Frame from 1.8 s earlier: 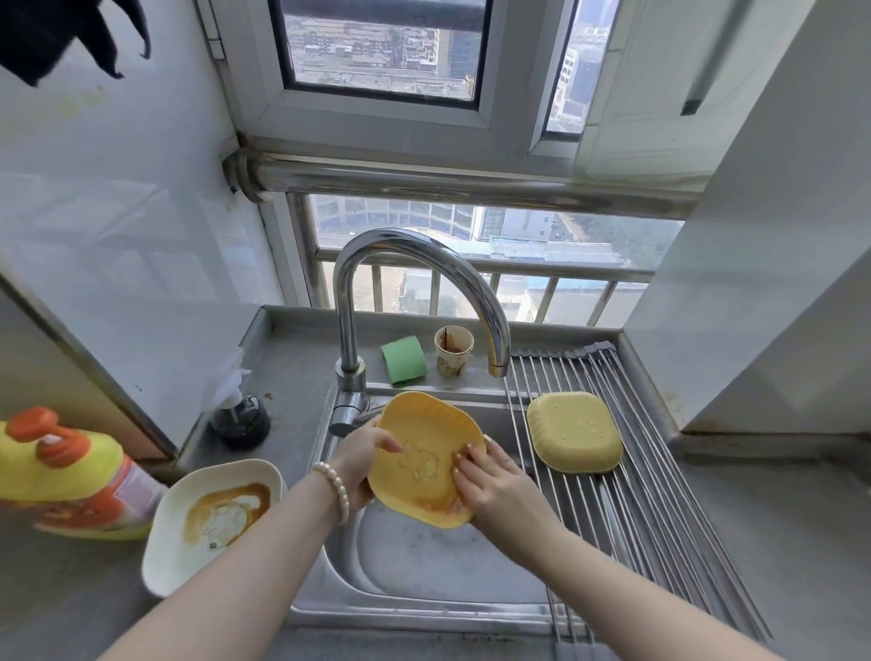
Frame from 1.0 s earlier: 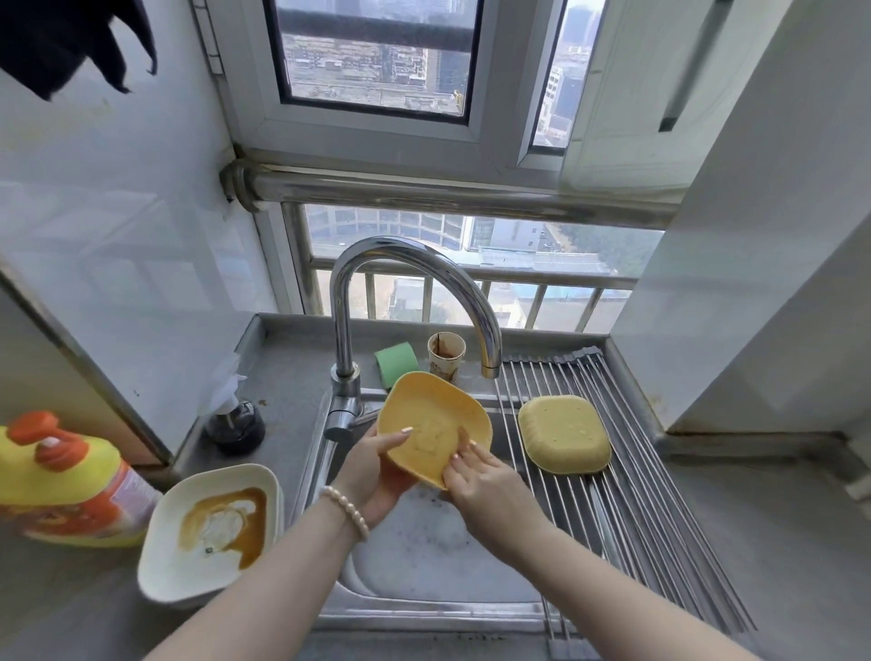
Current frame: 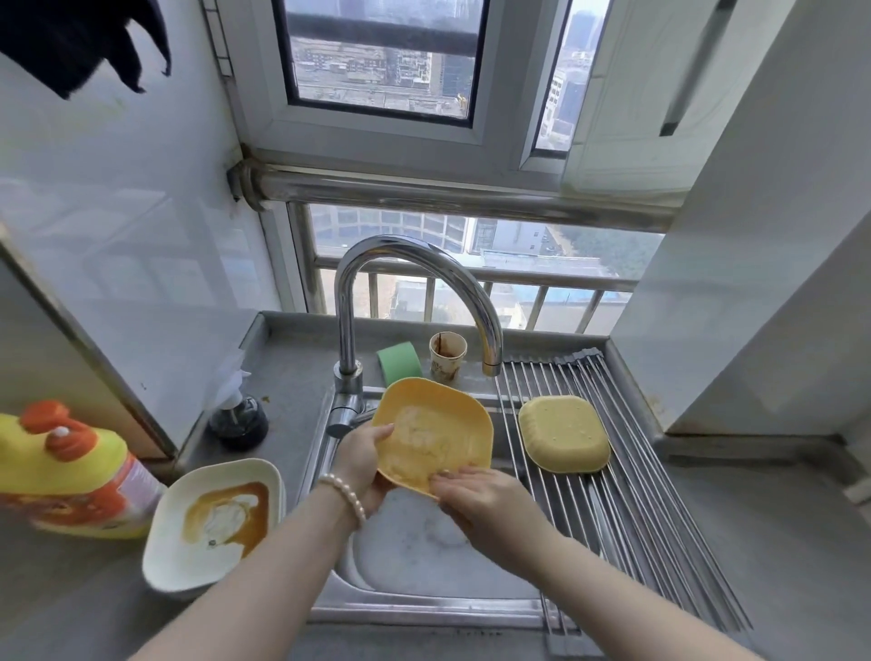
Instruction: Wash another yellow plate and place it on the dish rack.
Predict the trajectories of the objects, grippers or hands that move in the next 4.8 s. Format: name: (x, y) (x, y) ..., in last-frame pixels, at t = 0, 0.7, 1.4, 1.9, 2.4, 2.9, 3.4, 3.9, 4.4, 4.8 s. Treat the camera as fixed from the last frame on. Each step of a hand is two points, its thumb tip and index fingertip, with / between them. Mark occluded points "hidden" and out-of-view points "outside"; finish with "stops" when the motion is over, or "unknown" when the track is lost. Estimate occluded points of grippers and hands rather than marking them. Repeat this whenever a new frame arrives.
yellow square plate: (431, 436) (443, 420) (445, 454) (462, 467) (449, 453) (449, 443) (454, 466) (461, 468) (462, 469) (440, 434)
left hand: (391, 428)/(408, 428) (429, 430)/(443, 428) (401, 424)/(416, 427) (407, 424)/(421, 421) (410, 421)/(421, 416) (398, 416)/(417, 436) (393, 431)/(407, 443) (452, 402)/(433, 414) (458, 397)/(432, 438) (377, 434)/(406, 441)
right hand: (447, 506)/(434, 498) (471, 476)/(467, 484) (451, 546)/(419, 511) (391, 491)/(400, 439) (483, 440)/(498, 466) (429, 406)/(439, 387) (402, 453)/(393, 416) (478, 401)/(477, 420) (458, 378)/(455, 410) (426, 443)/(437, 412)

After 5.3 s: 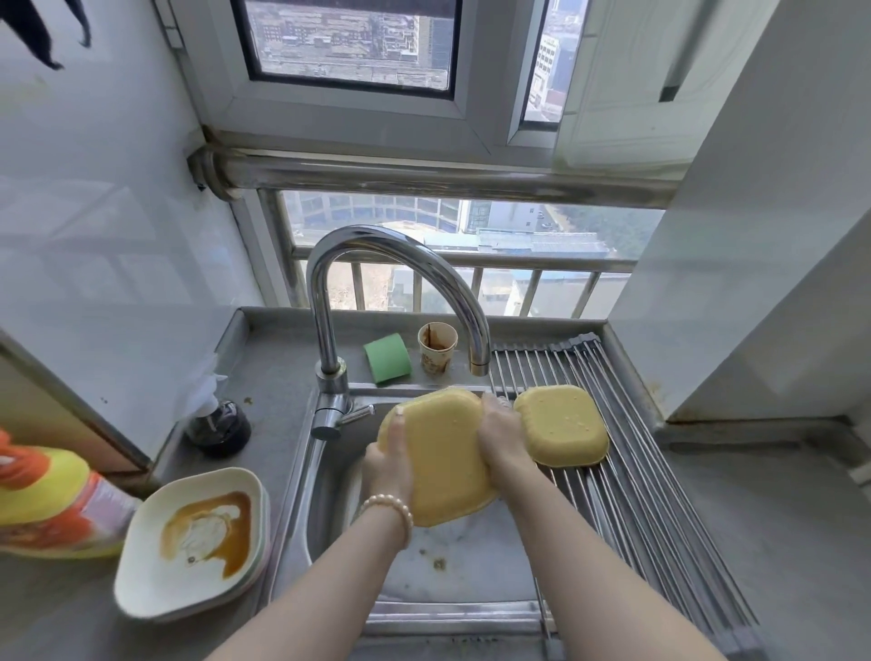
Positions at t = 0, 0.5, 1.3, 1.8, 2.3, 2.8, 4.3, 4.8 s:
yellow square plate: (440, 455) (426, 461) (427, 467) (424, 463) (397, 481) (407, 500) (469, 439) (451, 438)
chrome faucet lever: (355, 414) (355, 414) (355, 414) (355, 414) (355, 414) (356, 411) (346, 431) (346, 431)
left hand: (391, 408)/(406, 445) (391, 456)/(408, 450) (389, 437)/(401, 449) (377, 434)/(402, 449) (363, 493)/(374, 471) (365, 499)/(379, 478) (418, 440)/(440, 432) (402, 399)/(420, 424)
right hand: (488, 391)/(467, 405) (454, 478)/(456, 487) (416, 546)/(412, 515) (371, 525)/(369, 480) (411, 475)/(422, 465) (378, 413)/(378, 403) (404, 442)/(433, 405) (409, 495)/(399, 460)

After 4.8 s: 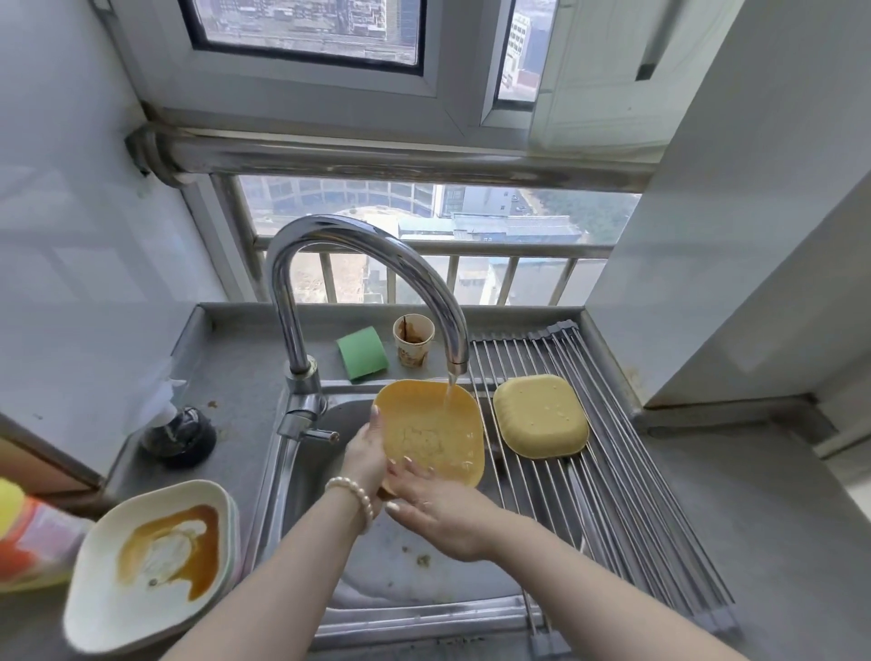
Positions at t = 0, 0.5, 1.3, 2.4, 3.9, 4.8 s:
yellow square plate: (430, 438) (424, 446) (428, 432) (434, 459) stops
left hand: (377, 399)/(398, 423) (387, 444)/(400, 433) (360, 389)/(378, 413) (426, 388)/(395, 407) (385, 388)/(382, 407) (400, 388)/(410, 416)
right hand: (388, 501)/(375, 463) (432, 437)/(461, 470) (389, 413)/(394, 382) (467, 391)/(457, 399) (408, 399)/(417, 406) (417, 390)/(423, 411)

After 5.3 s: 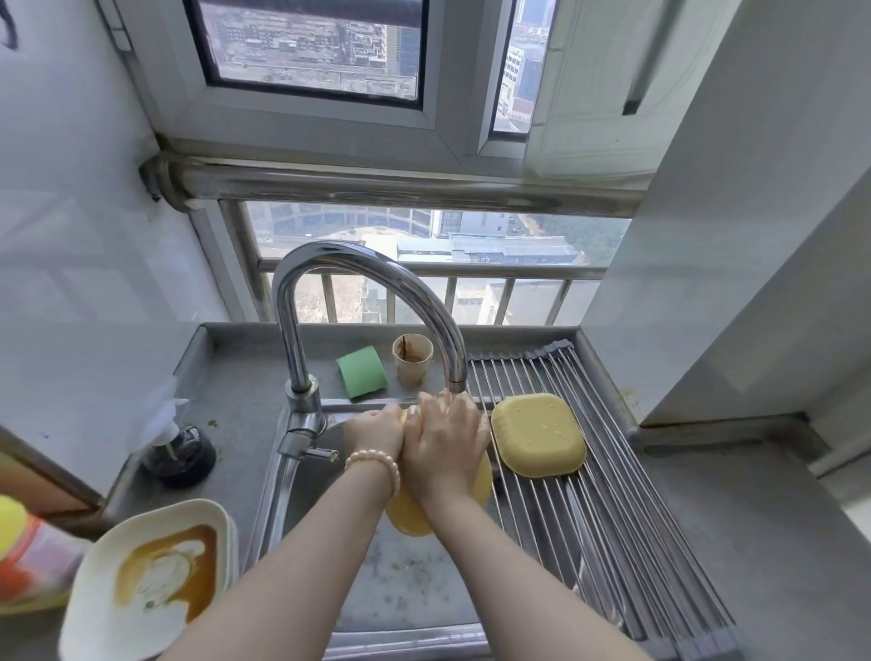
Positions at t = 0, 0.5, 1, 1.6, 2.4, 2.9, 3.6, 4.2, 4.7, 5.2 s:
yellow square plate: (435, 473) (439, 481) (433, 469) (454, 474) (441, 466) (440, 460) (441, 473) (441, 474) (425, 461) (426, 433)
left hand: (394, 412)/(400, 429) (390, 428)/(389, 441) (389, 442)/(391, 449) (452, 412)/(430, 400) (392, 395)/(401, 432) (389, 409)/(389, 426) (392, 406)/(397, 427) (438, 403)/(398, 421) (383, 403)/(377, 441) (433, 424)/(368, 418)
right hand: (415, 416)/(417, 422) (456, 399)/(440, 412) (418, 414)/(458, 411) (453, 401)/(447, 420) (447, 391)/(454, 410) (426, 397)/(448, 399) (424, 387)/(434, 404) (454, 400)/(450, 412) (444, 402)/(457, 420) (482, 399)/(469, 423)

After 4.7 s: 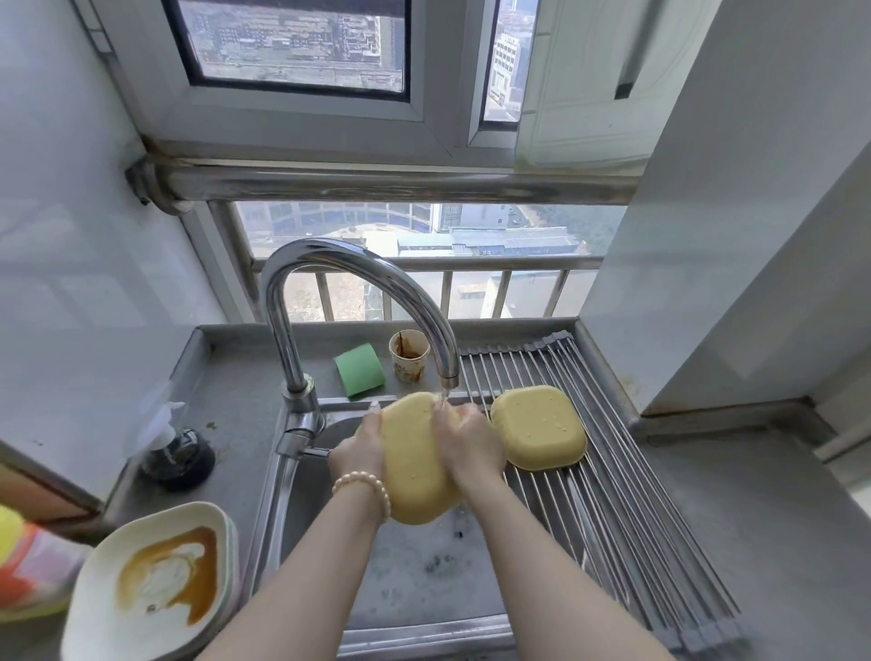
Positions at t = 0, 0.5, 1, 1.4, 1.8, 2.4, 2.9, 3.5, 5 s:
yellow square plate: (423, 458) (424, 430) (455, 439) (455, 450) (456, 454) (456, 467) (463, 483) (432, 457) (424, 431)
left hand: (378, 402)/(375, 439) (429, 421)/(364, 416) (414, 402)/(414, 434) (458, 420)/(397, 404) (419, 385)/(412, 416) (437, 395)/(419, 418) (444, 399)/(451, 429) (392, 430)/(399, 453) (375, 414)/(419, 430)
right hand: (440, 398)/(454, 416) (479, 394)/(467, 418) (499, 394)/(491, 435) (491, 399)/(483, 434) (506, 411)/(481, 443) (501, 409)/(480, 449) (493, 415)/(485, 468) (403, 520)/(429, 522) (359, 459)/(363, 427)

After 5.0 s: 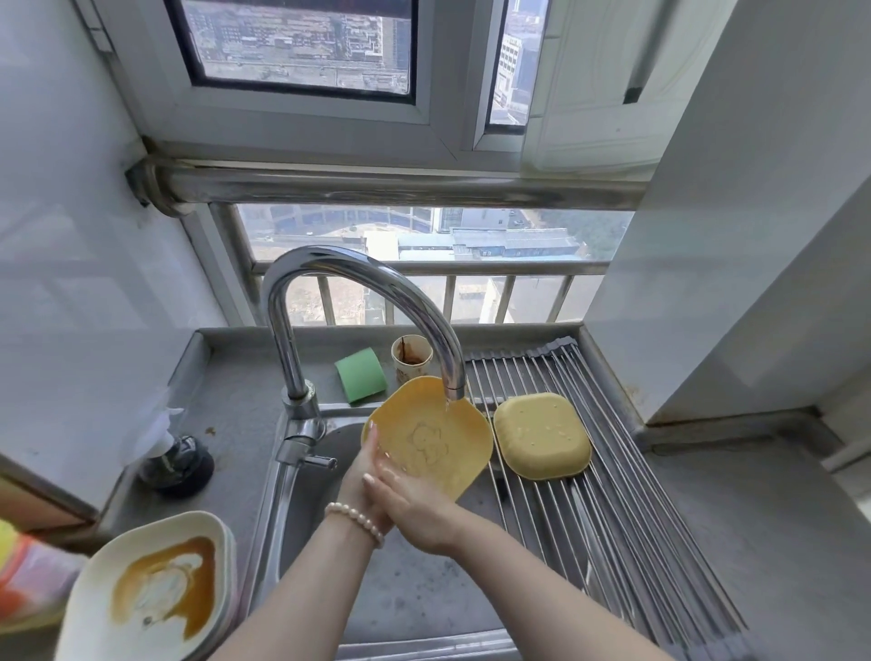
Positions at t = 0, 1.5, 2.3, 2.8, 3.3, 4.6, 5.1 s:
yellow square plate: (427, 440) (403, 444) (408, 456) (409, 452) (421, 437) (414, 459) (437, 466)
left hand: (378, 422)/(422, 438) (380, 473)/(380, 447) (402, 487)/(419, 472) (389, 470)/(406, 461) (412, 455)/(438, 457) (381, 449)/(429, 464) (398, 462)/(445, 460)
right hand: (362, 470)/(366, 435) (415, 504)/(424, 506) (414, 510)/(440, 468) (456, 522)/(442, 502) (410, 506)/(400, 508) (396, 523)/(404, 532) (399, 473)/(425, 419)

